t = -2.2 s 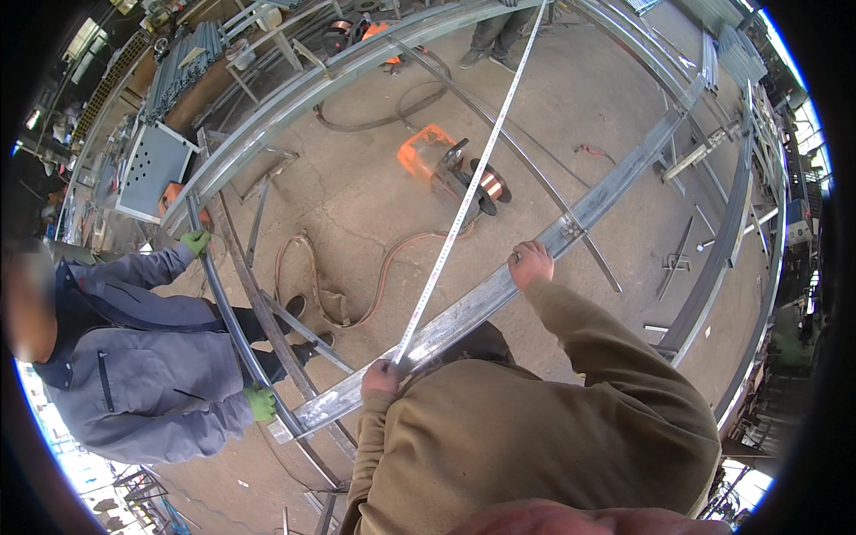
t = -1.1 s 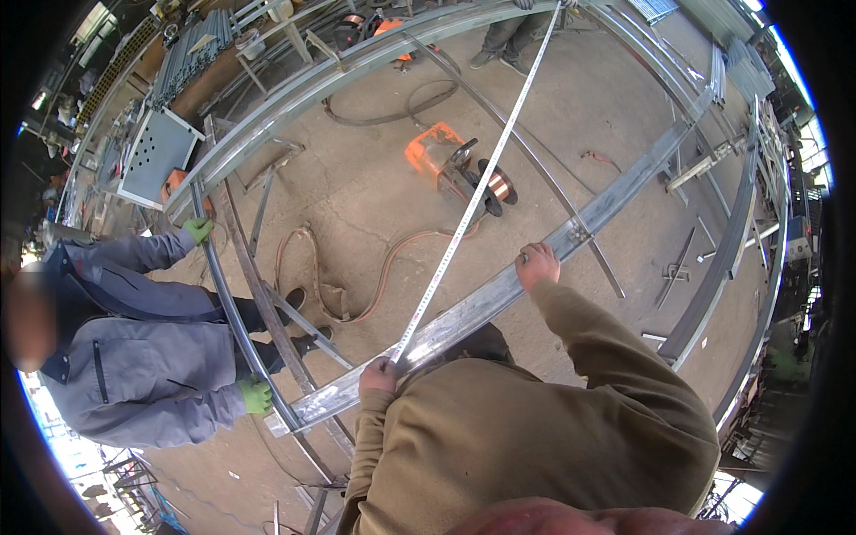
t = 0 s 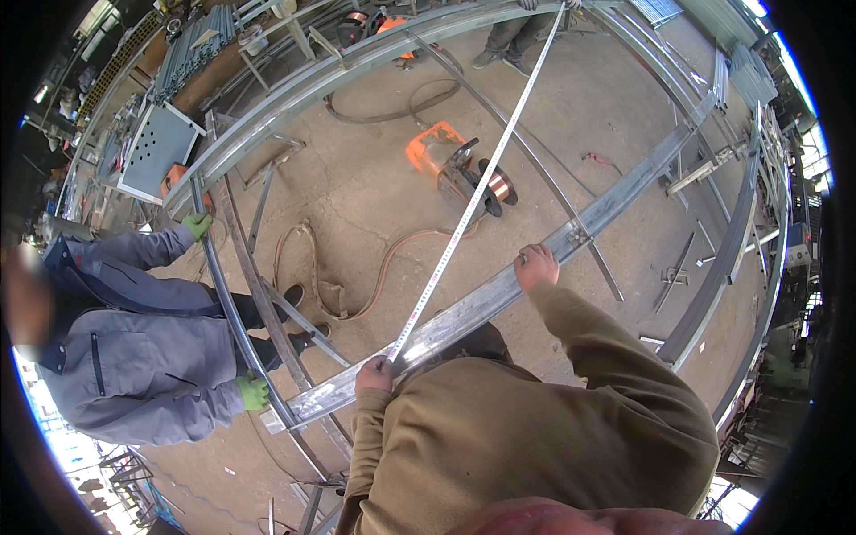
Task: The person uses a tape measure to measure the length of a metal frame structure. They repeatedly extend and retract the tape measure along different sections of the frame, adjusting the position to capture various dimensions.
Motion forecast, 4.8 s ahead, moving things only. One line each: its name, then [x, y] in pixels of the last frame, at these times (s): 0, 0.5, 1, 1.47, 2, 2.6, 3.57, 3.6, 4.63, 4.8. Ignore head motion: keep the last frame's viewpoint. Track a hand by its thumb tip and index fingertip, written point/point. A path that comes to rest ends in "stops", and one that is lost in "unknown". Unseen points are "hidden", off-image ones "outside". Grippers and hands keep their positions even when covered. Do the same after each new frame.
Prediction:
green tape measure with white blade: [387, 365] [387, 364] [386, 364] [387, 364] [388, 366] [371, 385] [294, 433] stops
left hand: [390, 363]/[385, 359] [389, 362]/[385, 358] [389, 361]/[384, 358] [389, 361]/[385, 359] [389, 362]/[385, 361] [372, 383]/[370, 387] [294, 431]/[295, 431] stops
right hand: [520, 259]/[522, 254] [522, 259]/[523, 255] [522, 259]/[523, 254] [522, 260]/[524, 255] [522, 260]/[525, 254] [529, 255]/[531, 248] [375, 397]/[366, 386] [372, 398]/[363, 388] [338, 409]/[333, 404] [339, 408]/[334, 404]

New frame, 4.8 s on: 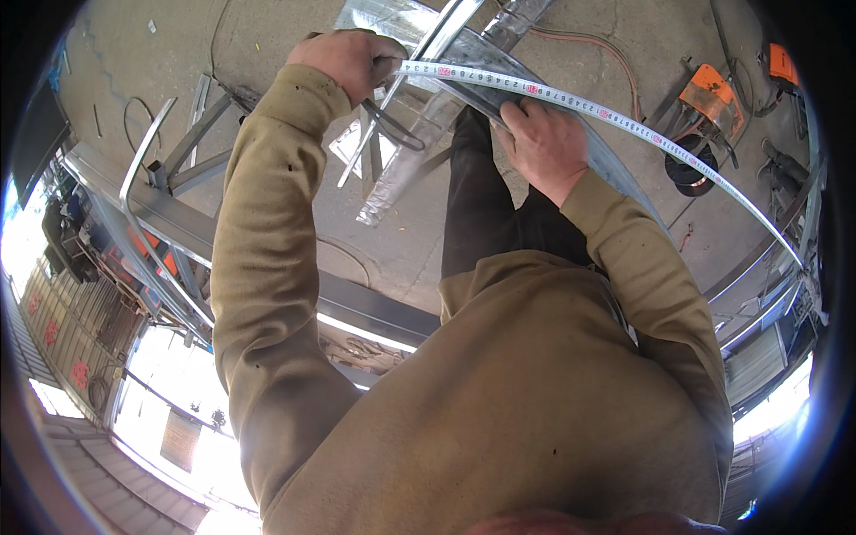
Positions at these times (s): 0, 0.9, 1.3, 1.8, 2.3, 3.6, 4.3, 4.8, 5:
right hand: [503, 128]/[513, 120] [510, 130]/[511, 114] [510, 130]/[510, 114] [510, 129]/[512, 123] [511, 131]/[512, 121] [518, 136]/[517, 126] [520, 140]/[520, 123] stops

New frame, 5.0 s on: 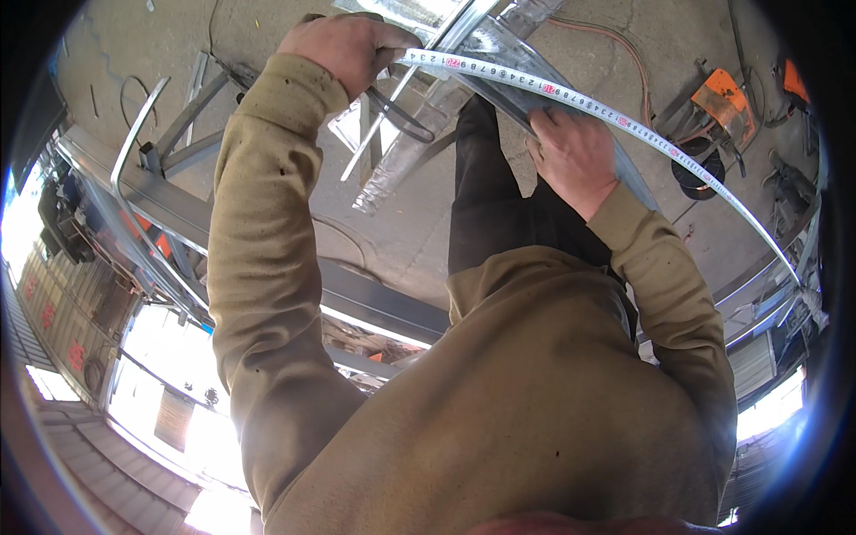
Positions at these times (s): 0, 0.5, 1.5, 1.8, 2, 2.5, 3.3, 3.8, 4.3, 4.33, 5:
right hand: [534, 136]/[536, 123] [540, 143]/[544, 129] [541, 141]/[545, 128] [540, 141]/[546, 131] [540, 142]/[547, 131] [538, 143]/[544, 128] [540, 144]/[545, 132] stops

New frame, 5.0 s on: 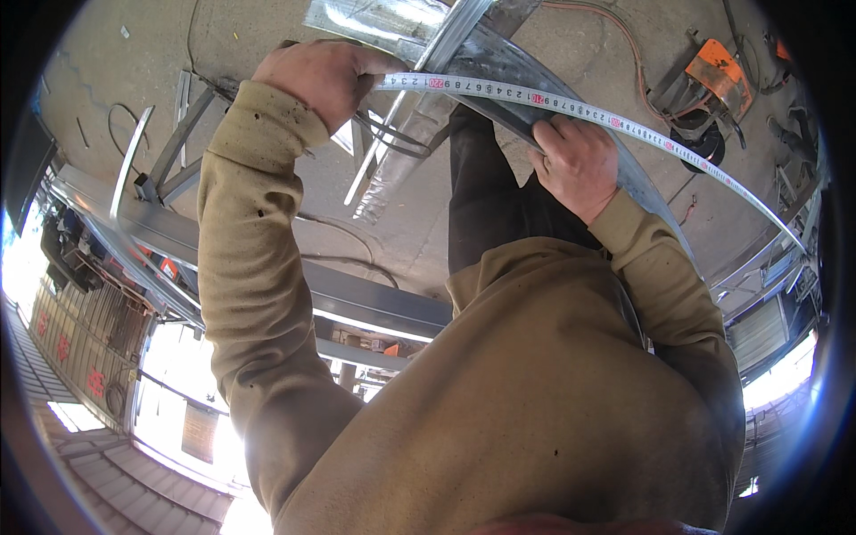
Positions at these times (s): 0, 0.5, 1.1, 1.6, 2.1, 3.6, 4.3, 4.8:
green tape measure with white blade: [372, 82] [372, 82] [372, 81] [371, 80] [371, 79] [373, 81] [347, 82] [339, 84]
left hand: [364, 76]/[393, 67] [366, 76]/[391, 66] [366, 75]/[395, 65] [367, 74]/[396, 65] [367, 76]/[388, 64] [366, 76]/[385, 65] [332, 90]/[363, 75] [340, 80]/[364, 67]
right hand: [536, 148]/[542, 135] [537, 148]/[543, 135] [536, 149]/[543, 135] [536, 148]/[544, 135] [534, 146]/[541, 135] [537, 147]/[546, 140] [514, 151]/[518, 138] [507, 145]/[512, 133]

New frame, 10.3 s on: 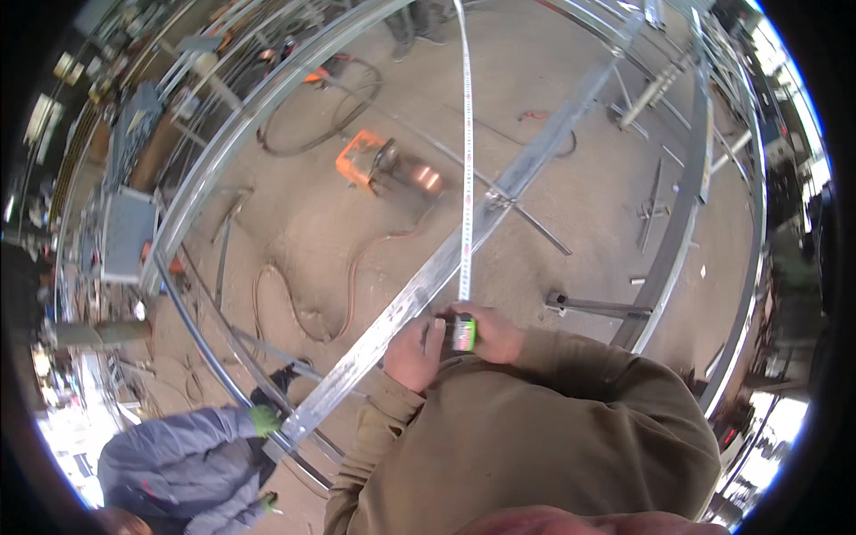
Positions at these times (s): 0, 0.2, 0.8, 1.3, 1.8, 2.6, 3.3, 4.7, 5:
green tape measure with white blade: [463, 332] [545, 306] [643, 226] [640, 204] [618, 163] [621, 160] [643, 65] [636, 60] [636, 60]
left hand: [438, 326]/[430, 326] [501, 283]/[497, 280] [547, 279]/[548, 290] [461, 383]/[463, 388] [500, 371]/[501, 374] [545, 283]/[541, 291] [595, 176]/[591, 180] [601, 60]/[601, 66] [602, 62]/[601, 68]
right hand: [452, 332]/[440, 317] [541, 280]/[532, 279] [631, 206]/[621, 212] [620, 188]/[614, 199] [598, 153]/[595, 165] [609, 147]/[607, 157] [629, 59]/[628, 65] stops

